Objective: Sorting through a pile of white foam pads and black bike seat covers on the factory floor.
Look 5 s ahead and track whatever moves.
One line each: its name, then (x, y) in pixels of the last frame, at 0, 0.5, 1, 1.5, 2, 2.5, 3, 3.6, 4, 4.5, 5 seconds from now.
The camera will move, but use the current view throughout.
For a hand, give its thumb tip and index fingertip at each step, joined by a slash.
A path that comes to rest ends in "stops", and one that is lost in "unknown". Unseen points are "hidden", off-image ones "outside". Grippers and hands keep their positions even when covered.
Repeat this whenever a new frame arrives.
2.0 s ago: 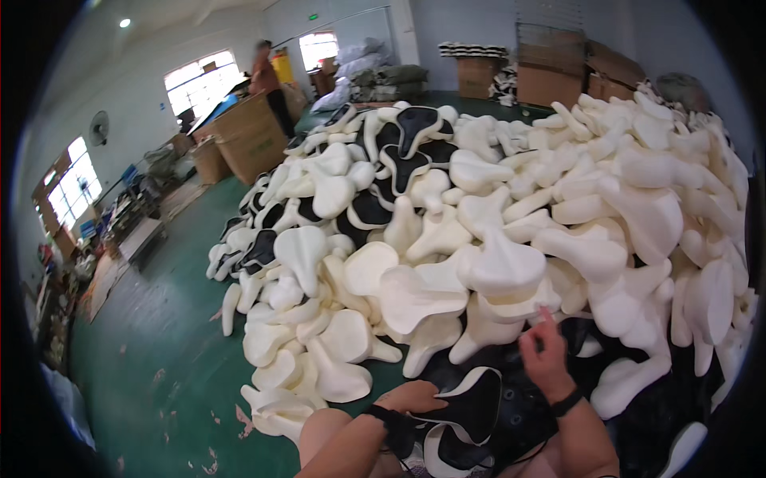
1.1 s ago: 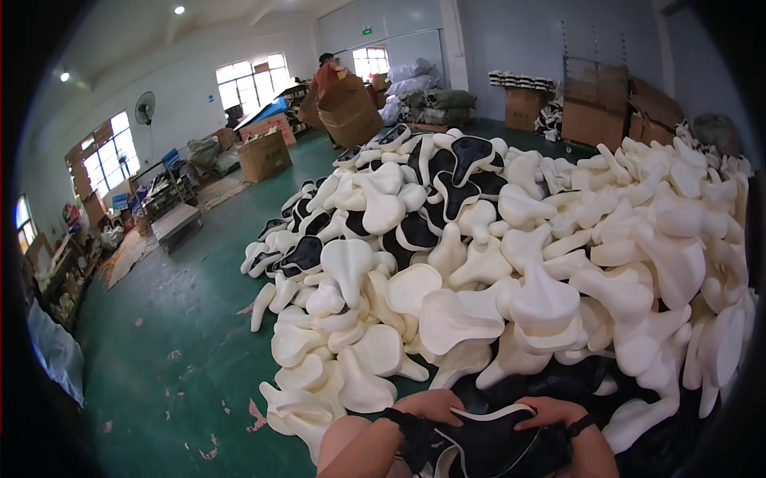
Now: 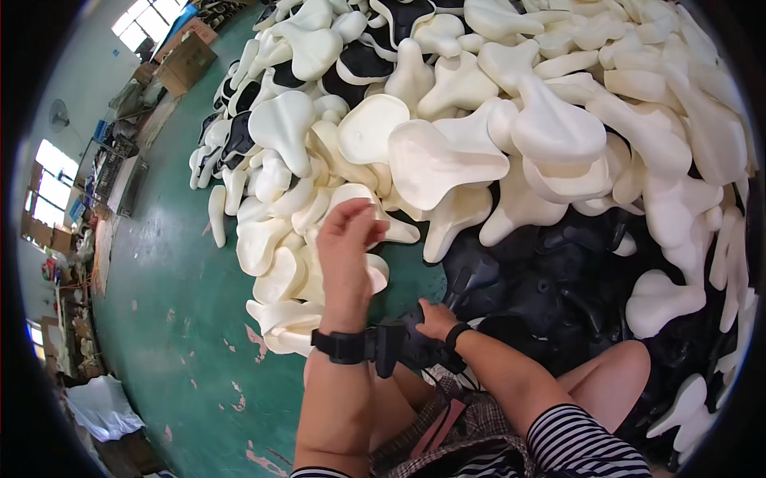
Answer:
white foam saddle pad: (468, 357) (468, 357) (476, 355) (642, 117) (615, 182) (559, 292) (543, 234) (569, 254) (569, 253) (561, 240) (533, 301)
black plastic saddle shell: (492, 346) (492, 346) (501, 345) (572, 164) (500, 196) (515, 214) (578, 209) (546, 235) (533, 239) (528, 228) (518, 285)
left hand: (366, 211)/(367, 203) (349, 199)/(358, 194) (415, 211)/(418, 206) (505, 254)/(507, 264) (509, 246)/(515, 210) (486, 226)/(499, 213) (493, 233)/(507, 210) (501, 229)/(517, 212) (492, 224)/(511, 214) (489, 217)/(504, 205) (463, 205)/(450, 176)
right hand: (415, 327)/(416, 303) (474, 282)/(493, 287) (486, 325)/(479, 316) (614, 192)/(653, 162) (557, 269)/(559, 238) (567, 228)/(577, 198) (640, 217)/(637, 211) (611, 220)/(609, 213) (598, 223)/(598, 215) (587, 223)/(574, 216) (579, 261)/(567, 239)

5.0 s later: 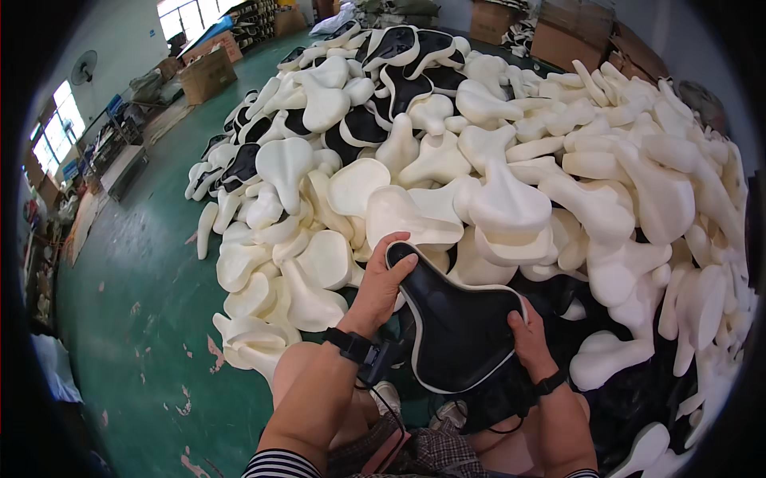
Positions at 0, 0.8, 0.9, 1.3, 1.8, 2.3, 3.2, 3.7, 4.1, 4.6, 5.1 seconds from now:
white foam saddle pad: (407, 219) (407, 219) (407, 219) (419, 223) (414, 233) (450, 263) (479, 281) (456, 312) (455, 308) (448, 312) (472, 337)
black plastic saddle shell: hidden hidden hidden hidden (502, 305) (512, 272) (479, 285) (456, 319) (456, 319) (448, 327) (451, 353)
left hand: (414, 255)/(408, 234) (350, 249)/(343, 240) (357, 254)/(351, 244) (397, 220)/(402, 202) (394, 219)/(404, 210) (425, 256)/(430, 253) (442, 259)/(441, 249) (420, 253)/(413, 225) (394, 237)/(410, 231) (393, 237)/(408, 247) (443, 269)/(457, 286)
right hand: (510, 312)/(503, 296) (494, 218)/(487, 218) (452, 276)/(453, 279) (473, 351)/(473, 348) (524, 313)/(521, 309) (559, 271)/(559, 258) (521, 284)/(525, 271) (502, 310)/(510, 285) (502, 312)/(512, 282) (495, 326)/(510, 291) (471, 351)/(474, 309)

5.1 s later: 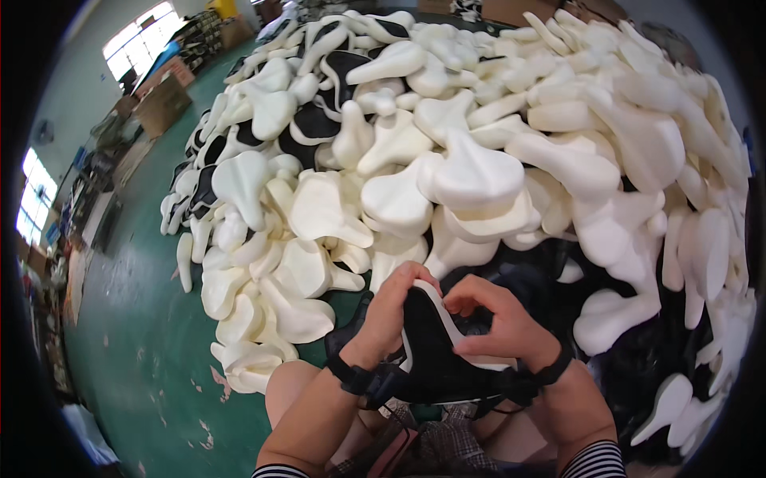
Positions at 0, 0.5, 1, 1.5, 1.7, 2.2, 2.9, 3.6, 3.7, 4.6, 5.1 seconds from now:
white foam saddle pad: (445, 344) (472, 378) (471, 375) (468, 376) (465, 372) (450, 304) (473, 312) hidden hidden hidden hidden
black plastic saddle shell: (433, 356) (448, 386) (448, 384) (445, 384) (448, 382) (450, 309) (475, 316) hidden hidden hidden hidden
white foam saddle pad: (302, 317) (302, 317) (302, 317) (302, 317) (302, 317) (302, 317) (302, 317) (302, 317) (302, 317) (294, 321) (326, 289)
black plastic saddle shell: hidden hidden hidden hidden hidden hidden hidden (403, 303) (403, 303) (381, 281) (332, 289)
left hand: (410, 266)/(429, 282) (436, 285)/(453, 310) (426, 275)/(451, 307) (429, 278)/(448, 308) (433, 281)/(448, 305) (362, 245)/(371, 243) (424, 321)/(406, 329) (278, 302)/(272, 303) (278, 313)/(272, 313) (261, 329)/(271, 323) (299, 300)/(314, 295)
right hand: (454, 352)/(451, 305) (451, 343)/(464, 325) (461, 323)/(460, 308) (454, 332)/(455, 316) (457, 322)/(457, 312) (503, 268)/(494, 257) (507, 261)/(502, 259) (415, 343)/(405, 326) (411, 343)/(400, 328) (413, 270)/(413, 259) (358, 266)/(354, 257)

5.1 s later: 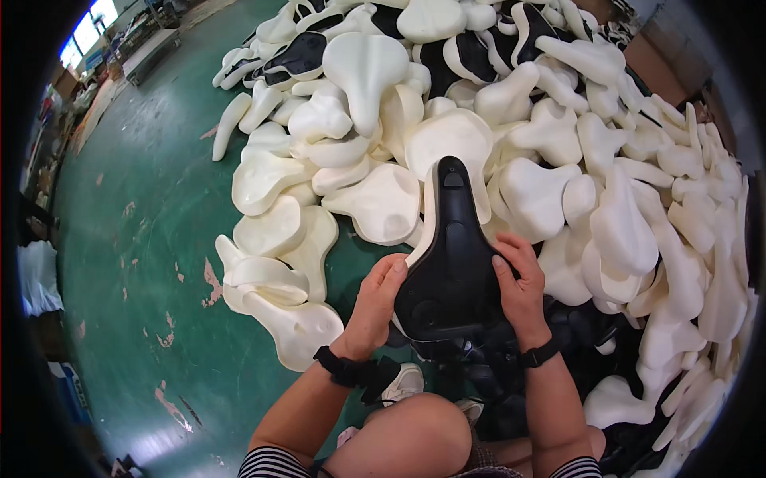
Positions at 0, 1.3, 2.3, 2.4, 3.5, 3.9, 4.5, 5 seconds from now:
white foam saddle pad: (429, 257) (434, 329) hidden hidden hidden hidden hidden hidden
black plastic saddle shell: (452, 269) (436, 331) hidden hidden hidden hidden hidden hidden
white foam saddle pad: (303, 331) (303, 331) (303, 331) (303, 331) (400, 336) (443, 287) (458, 297) (426, 280)
black plastic saddle shell: hidden hidden (443, 328) (443, 328) (432, 275) (495, 261) (521, 277) (468, 277)
left hand: (399, 261)/(415, 259) (407, 265)/(405, 239) (264, 283)/(263, 280) (265, 290)/(263, 287) (380, 293)/(396, 279) (420, 282)/(429, 272) (415, 283)/(430, 281) (406, 273)/(420, 275)
right hand: (497, 258)/(496, 244) (482, 331)/(491, 305) (463, 256)/(461, 236) (451, 282)/(452, 263) (476, 337)/(469, 328) (515, 263)/(531, 235) (500, 295)/(497, 268) (504, 276)/(519, 249)

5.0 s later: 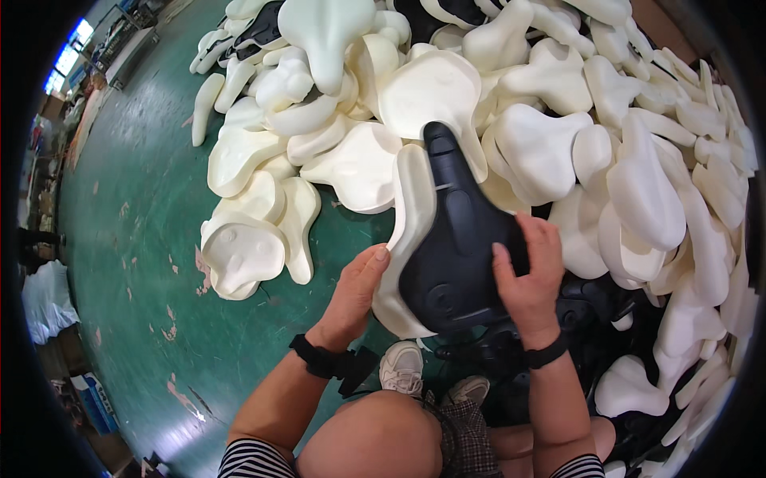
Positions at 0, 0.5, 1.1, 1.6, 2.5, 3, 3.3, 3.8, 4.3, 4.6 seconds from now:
white foam saddle pad: (405, 257) (423, 259) (425, 290) (417, 295) (408, 295) (409, 279) (410, 265) (396, 268) (401, 256) (400, 258)
black plastic saddle shell: (461, 249) (429, 254) (428, 293) (420, 299) (410, 297) (409, 281) (410, 265) (396, 268) (399, 262) (401, 261)
left hand: (381, 249)/(402, 249) (381, 246)/(409, 244) (370, 221)/(355, 192) (363, 229)/(351, 208) (341, 217)/(345, 213) (355, 234)/(369, 228) (360, 240)/(383, 241) (345, 247)/(375, 245) (346, 246)/(378, 242) (349, 244)/(371, 237)
right hand: (502, 249)/(520, 216) (475, 246)/(491, 211) (491, 275)/(491, 258) (479, 287)/(480, 266) unknown

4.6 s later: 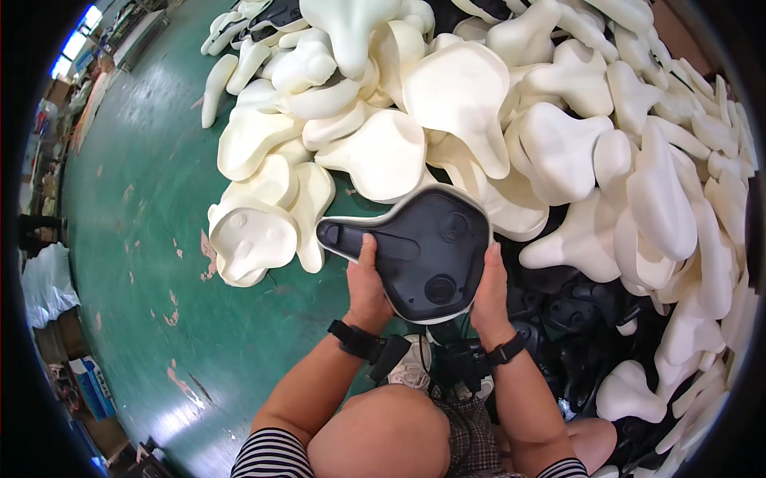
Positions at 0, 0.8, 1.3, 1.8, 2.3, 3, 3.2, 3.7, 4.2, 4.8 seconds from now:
white foam saddle pad: (419, 251) (476, 245) (534, 36) hidden hidden hidden hidden hidden hidden hidden
black plastic saddle shell: (419, 253) (480, 232) (531, 24) hidden hidden hidden hidden hidden hidden hidden
white foam saddle pad: (254, 239) (254, 239) (262, 233) (348, 253) (438, 257) (436, 276) (426, 288) (468, 310) hidden hidden
black plastic saddle shell: hidden (422, 297) (421, 291) (454, 247) (435, 260) (437, 279) (431, 292) (464, 313) hidden hidden
white foam saddle pad: (312, 206) (312, 206) (312, 206) (312, 206) (312, 206) (312, 206) (312, 206) (312, 206) (310, 203) (366, 303)
black plastic saddle shell: hidden hidden hidden hidden hidden hidden hidden hidden (498, 349) (444, 315)
left hand: (372, 235)/(393, 228) (292, 271)/(301, 276) (265, 249)/(271, 250) (322, 248)/(337, 241) (403, 241)/(424, 245) (381, 214)/(371, 188) (380, 220)/(369, 190) (345, 256)/(345, 251) (325, 245)/(303, 243) (310, 287)/(292, 281)
right hand: (497, 246)/(477, 232) (538, 201)/(529, 203) (443, 299)/(452, 295) (507, 254)/(506, 231) (483, 243)/(480, 232) (493, 273)/(496, 253) (491, 284)/(491, 261) (492, 268)/(495, 249) (484, 305)/(488, 287) (461, 307)/(462, 287)

